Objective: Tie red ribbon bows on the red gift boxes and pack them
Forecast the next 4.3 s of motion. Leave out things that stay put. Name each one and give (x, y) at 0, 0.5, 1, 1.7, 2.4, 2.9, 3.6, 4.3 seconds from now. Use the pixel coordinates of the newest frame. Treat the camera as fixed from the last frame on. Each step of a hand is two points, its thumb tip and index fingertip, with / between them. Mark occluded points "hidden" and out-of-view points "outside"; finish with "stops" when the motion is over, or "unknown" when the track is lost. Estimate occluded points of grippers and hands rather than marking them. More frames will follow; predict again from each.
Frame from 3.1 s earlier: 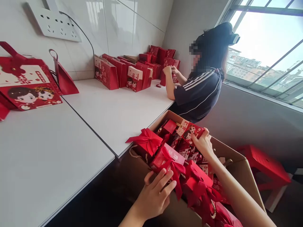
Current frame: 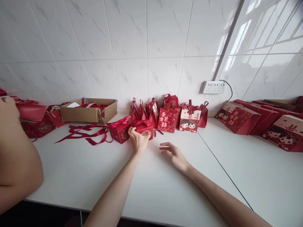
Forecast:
red gift box with gold emblem and ribbon: (144, 131) (146, 133) (163, 158) (167, 156) (169, 155) (169, 154) (166, 154) (161, 157)
right hand: (163, 152)/(160, 148) (164, 152)/(161, 149) (170, 143)/(168, 146) (175, 142)/(179, 150) (187, 141)/(194, 147) (199, 136)/(204, 142) (214, 127)/(216, 140) (164, 147)/(165, 149)

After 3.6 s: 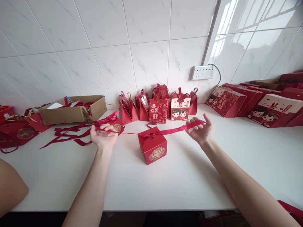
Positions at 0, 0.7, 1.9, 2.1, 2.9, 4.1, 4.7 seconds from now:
red gift box with gold emblem and ribbon: (153, 146) (150, 149) (150, 156) (150, 156) (151, 154) (148, 152) (148, 152)
left hand: (95, 123)/(99, 130) (141, 127)/(146, 129) (150, 141)/(149, 142) (150, 141)/(150, 141) (150, 137)/(149, 139) (132, 122)/(131, 122) (110, 114)/(107, 111)
right hand: (201, 113)/(204, 126) (153, 139)/(155, 141) (152, 140)/(152, 144) (153, 136)/(157, 141) (156, 134)/(161, 137) (181, 113)/(181, 111) (187, 100)/(185, 103)

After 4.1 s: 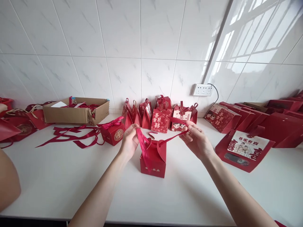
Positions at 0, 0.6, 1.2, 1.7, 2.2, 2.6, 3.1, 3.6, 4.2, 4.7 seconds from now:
red gift box with gold emblem and ribbon: (153, 160) (155, 159) (155, 160) (157, 161) (156, 155) (159, 149) (178, 153) (193, 153) stops
left hand: (140, 129)/(138, 128) (121, 119)/(117, 116) (119, 118)/(106, 115) (126, 103)/(124, 107) (157, 96)/(153, 100) (164, 99)/(160, 106) (168, 99)/(155, 99) (186, 114)/(186, 109) (186, 114)/(187, 114) (182, 108)/(181, 109)
right hand: (187, 126)/(186, 124) (195, 116)/(191, 117) (203, 115)/(201, 117) (200, 104)/(201, 109) (171, 95)/(168, 99) (173, 101)/(170, 107) (190, 94)/(186, 99) (192, 100)/(191, 103) (190, 103)/(190, 102) (200, 106)/(196, 109)

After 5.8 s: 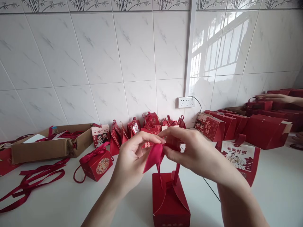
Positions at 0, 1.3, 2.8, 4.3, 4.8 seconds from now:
red gift box with gold emblem and ribbon: (170, 201) (169, 202) (159, 211) (160, 223) (161, 221)
left hand: (162, 144)/(163, 144) (156, 138)/(156, 139) (163, 142)/(161, 142) (132, 156)/(129, 151) (122, 166)/(119, 162)
right hand: (166, 148)/(158, 146) (164, 136)/(153, 135) (165, 132)/(170, 134) (222, 173)/(229, 168) outside

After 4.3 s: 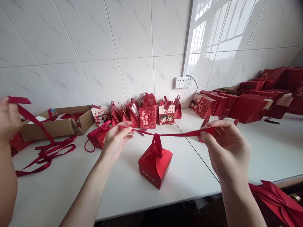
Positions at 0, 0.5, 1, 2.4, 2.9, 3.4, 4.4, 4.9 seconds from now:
red gift box with gold emblem and ribbon: (156, 164) (156, 167) (154, 165) (159, 175) (158, 175) (159, 175) (155, 173) (156, 172)
left hand: (133, 127)/(130, 124) (124, 138)/(121, 135) (126, 146)/(122, 138) (143, 166)/(137, 179) (141, 167)/(132, 175) (139, 171)/(131, 177) (140, 172)/(134, 176) (142, 173)/(134, 174)
right hand: (201, 132)/(206, 129) (234, 183)/(237, 178) (210, 202)/(206, 183) (173, 161)/(178, 168) (175, 164)/(179, 170) (177, 165)/(182, 170) unknown

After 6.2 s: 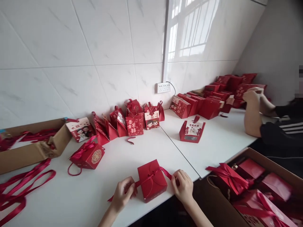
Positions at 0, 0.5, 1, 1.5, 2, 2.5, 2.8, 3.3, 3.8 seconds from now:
red gift box with gold emblem and ribbon: (152, 180) (150, 181) (151, 182) (153, 181) (153, 182) (154, 181) (154, 183) (154, 185) (154, 186)
left hand: (137, 182)/(134, 192) (133, 180)/(131, 192) (136, 186)/(137, 193) (134, 184)/(137, 189) (142, 182)/(138, 191) (143, 185)/(139, 194) (143, 188)/(139, 199) (145, 180)/(147, 183) (149, 169)/(154, 172)
right hand: (175, 175)/(175, 181) (169, 171)/(170, 178) (164, 171)/(166, 176) (166, 165)/(165, 176) (163, 174)/(168, 178) (164, 174)/(167, 179) (153, 175)/(152, 179) (154, 173)/(151, 175) (151, 176)/(150, 167)

